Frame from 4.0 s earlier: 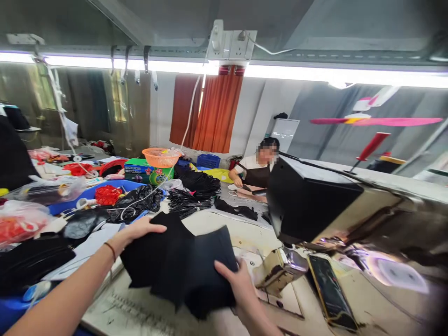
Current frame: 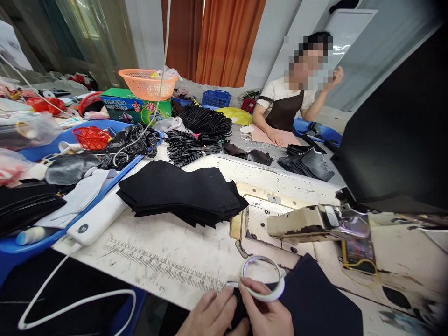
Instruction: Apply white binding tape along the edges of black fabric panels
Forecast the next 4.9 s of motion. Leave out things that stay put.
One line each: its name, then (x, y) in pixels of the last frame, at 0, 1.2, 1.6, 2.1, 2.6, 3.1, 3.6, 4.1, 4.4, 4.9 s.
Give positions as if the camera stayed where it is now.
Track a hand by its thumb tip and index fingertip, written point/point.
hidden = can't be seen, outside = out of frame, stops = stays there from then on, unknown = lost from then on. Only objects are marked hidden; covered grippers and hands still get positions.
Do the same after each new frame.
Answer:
white tape roll: (262, 278) (306, 281) (304, 280) (306, 285) (311, 278) (308, 275) (299, 289) (303, 265) (300, 262) (311, 294)
single black fabric panel: (308, 303) (303, 313) (305, 312) (297, 310) (295, 313) (297, 317) (297, 333) (302, 335) outside outside
left hand: (243, 324)/(250, 318) (256, 315)/(261, 297) (263, 308)/(268, 291) (263, 316)/(272, 299) (274, 312)/(275, 292) (281, 309)/(284, 288) outside/(275, 315) (272, 334)/(276, 312) outside/(280, 317) outside/(286, 321)
right hand: (242, 288)/(240, 282) (280, 286)/(276, 283) (280, 283)/(275, 282) (283, 290)/(278, 287) (292, 284)/(287, 282) (290, 280)/(284, 278) (279, 302)/(273, 296) (285, 276)/(280, 271) (286, 275)/(280, 270) (290, 300)/(283, 296)

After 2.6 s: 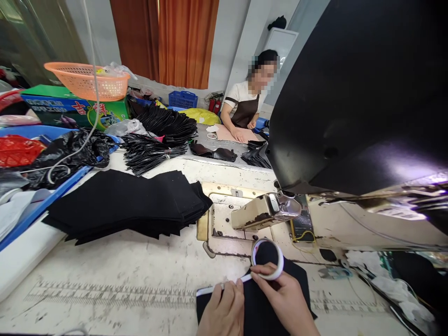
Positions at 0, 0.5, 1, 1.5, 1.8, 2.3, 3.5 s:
white tape roll: (267, 259) (265, 258) (259, 273) (261, 249) (259, 247) (268, 275) (274, 256)
single black fabric panel: (258, 297) (260, 300) (260, 316) (265, 316) (270, 316) (268, 328) (265, 320)
left hand: (241, 302)/(241, 282) (248, 296)/(249, 276) (242, 329)/(243, 305) (242, 324)/(244, 301) (254, 328)/(248, 304) (252, 325)/(253, 307) unknown
right hand: (253, 271)/(250, 270) (252, 267)/(248, 266) (244, 292)/(239, 287) (248, 264)/(245, 261) (248, 263)/(244, 260) (252, 287)/(248, 284) (258, 268)/(252, 263)

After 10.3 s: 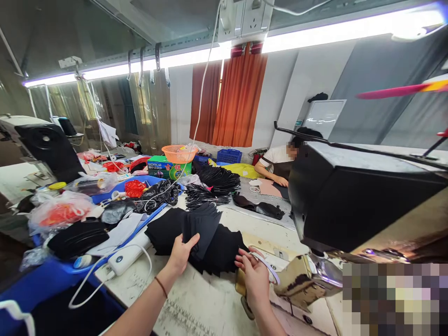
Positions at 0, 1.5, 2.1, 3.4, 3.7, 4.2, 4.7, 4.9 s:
white tape roll: (264, 267) (268, 256) (267, 254) (256, 241) (250, 232) (259, 237) (232, 215) (234, 221)
left hand: (200, 234)/(198, 231) (205, 234)/(200, 231) (205, 235)/(200, 231) (210, 243)/(202, 229) (211, 242)/(203, 229) (208, 239)/(200, 230) (215, 245)/(204, 228) (210, 241)/(202, 228)
right hand: (243, 253)/(248, 249) (252, 250)/(255, 249) (250, 251)/(249, 247) (238, 242)/(239, 241) (228, 234)/(230, 234) (237, 240)/(238, 241) (220, 222)/(221, 221) (229, 228)/(229, 229)

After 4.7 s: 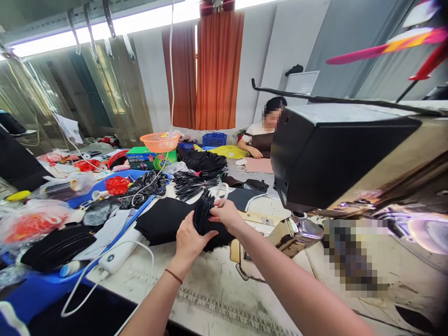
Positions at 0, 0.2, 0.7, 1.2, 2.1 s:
white tape roll: (221, 194) (224, 200) (217, 197) (218, 194) (261, 243)
left hand: (208, 225)/(195, 212) (203, 222)/(193, 212) (200, 220)/(189, 214) (199, 221)/(188, 214) (202, 224)/(192, 218)
right hand: (210, 203)/(211, 202) (219, 207)/(220, 209) (212, 206)/(213, 205) (209, 204)/(209, 204) (240, 248)/(246, 246)

